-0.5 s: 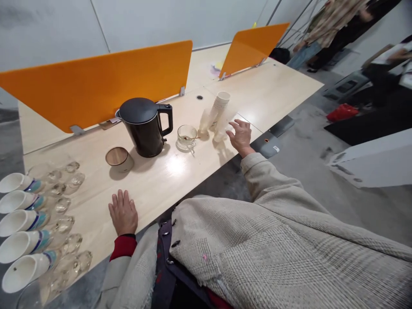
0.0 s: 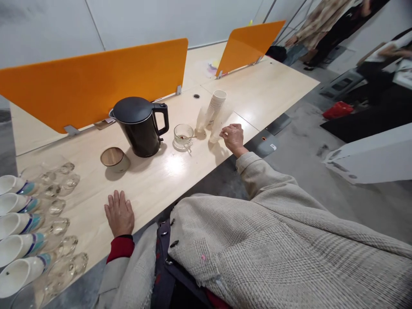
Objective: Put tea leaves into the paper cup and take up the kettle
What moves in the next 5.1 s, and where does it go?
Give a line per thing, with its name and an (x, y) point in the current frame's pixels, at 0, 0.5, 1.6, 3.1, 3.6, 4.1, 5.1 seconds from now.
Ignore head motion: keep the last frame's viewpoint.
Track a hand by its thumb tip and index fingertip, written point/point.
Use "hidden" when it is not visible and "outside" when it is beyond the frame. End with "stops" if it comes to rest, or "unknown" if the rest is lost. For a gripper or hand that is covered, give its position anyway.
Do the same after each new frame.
short stack of clear plastic cups: (217, 134) (205, 143) (206, 148) stops
tall stack of clear plastic cups: hidden hidden (222, 120) (230, 127) stops
right hand: (221, 134)/(219, 135) (207, 146)/(206, 147) (216, 123)/(229, 116) (228, 134)/(237, 129) (200, 112)/(213, 99) (199, 120)/(208, 109) (203, 127)/(213, 116)

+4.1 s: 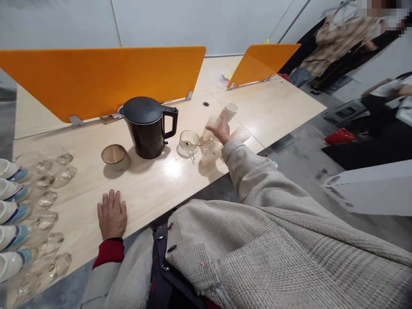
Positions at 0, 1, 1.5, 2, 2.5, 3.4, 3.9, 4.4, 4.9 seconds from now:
clear plastic cup: hidden hidden hidden (212, 156) (212, 156) (166, 176) (125, 199) stops
small round tea jar: (116, 159) (116, 159) (116, 159) (116, 159) (116, 159) (116, 159) (116, 159) (116, 159) (126, 163)
round wooden jar lid: (113, 154) (113, 154) (113, 154) (113, 154) (113, 154) (113, 154) (113, 154) (113, 154) (122, 159)
left hand: (123, 201)/(119, 191) (124, 201)/(120, 190) (124, 200)/(119, 190) (124, 200)/(120, 190) (124, 200)/(120, 190) (124, 203)/(122, 192) (117, 207)/(118, 195) stops
right hand: (207, 128)/(218, 118) (210, 136)/(222, 126) (215, 139)/(226, 129) (212, 153)/(210, 156) (215, 154)/(213, 157) (170, 179)/(171, 182) (128, 198)/(132, 200) (121, 173)/(121, 157) (123, 169)/(121, 150)

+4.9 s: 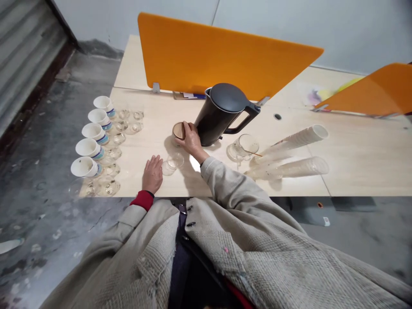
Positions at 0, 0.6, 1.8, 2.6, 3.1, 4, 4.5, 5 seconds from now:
small round tea jar: (181, 135) (200, 170) stops
round wooden jar lid: (180, 130) (200, 167) (228, 161) (227, 168) stops
small long-handled gold spoon: (252, 153) (252, 153) (252, 153) (252, 151) (257, 146) (217, 172) (217, 168) (216, 172)
left hand: (160, 168)/(164, 160) (159, 167)/(161, 160) (200, 183)/(193, 161) stops
right hand: (177, 139)/(182, 122) (191, 177)/(202, 156) (221, 161)/(229, 151) (254, 149)/(257, 152) (269, 147)/(261, 149) (218, 171)/(214, 177) (235, 160)/(228, 165) (223, 167)/(217, 172)

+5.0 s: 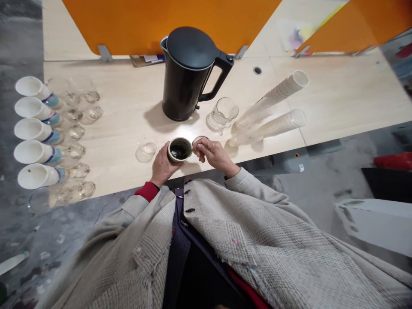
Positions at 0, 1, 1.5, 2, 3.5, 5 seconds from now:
small round tea jar: (180, 151) (179, 152) (175, 156) (178, 153) (180, 152) (166, 123)
round wooden jar lid: (200, 143) (200, 143) (200, 143) (200, 143) (203, 141) (164, 119)
small long-handled gold spoon: (192, 150) (165, 134) (153, 141) (158, 137) (228, 121) (228, 121)
left hand: (183, 162)/(170, 141) (183, 164)/(171, 145) (182, 162)/(173, 153) (183, 163)/(172, 145) (183, 163)/(170, 142) (144, 166)/(143, 160)
right hand: (196, 144)/(194, 150) (188, 132)/(181, 137) (166, 148)/(159, 149) (177, 136)/(171, 138) (195, 145)/(201, 129) (156, 131)/(158, 105)

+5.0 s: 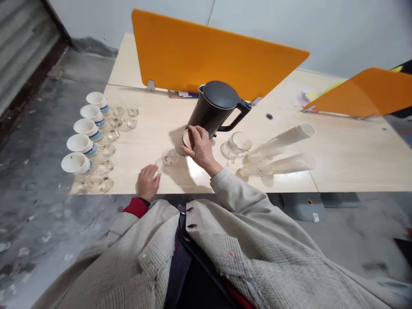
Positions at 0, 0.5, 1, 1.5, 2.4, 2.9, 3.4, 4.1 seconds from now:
small round tea jar: (190, 141) (168, 132) stops
round wooden jar lid: (189, 137) (167, 127) stops
black electric kettle: (213, 108) (213, 108) (213, 108) (213, 108) (212, 111) (216, 133) (212, 144) (204, 163)
left hand: (160, 174)/(160, 168) (161, 175)/(160, 168) (162, 175)/(160, 167) (165, 173)/(164, 163) (164, 173)/(161, 162) (162, 174)/(160, 165) (193, 183)/(188, 159) (196, 181)/(197, 167)
right hand: (181, 145)/(187, 126) (164, 133)/(166, 117) (177, 139)/(179, 128) (170, 164)/(173, 154) (247, 106)/(239, 110) (245, 136)/(245, 148) unknown

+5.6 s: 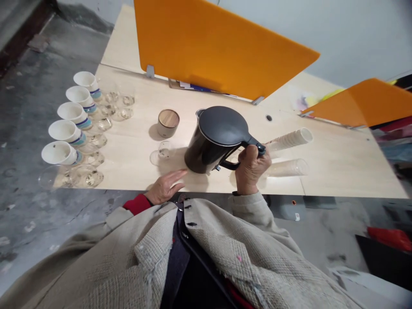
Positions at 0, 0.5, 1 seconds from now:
black electric kettle: (216, 139) (214, 112) (216, 109)
left hand: (183, 185)/(188, 171) (151, 165)/(151, 160) (145, 155)/(144, 148)
right hand: (251, 143)/(248, 154) (253, 110)/(242, 121) unknown

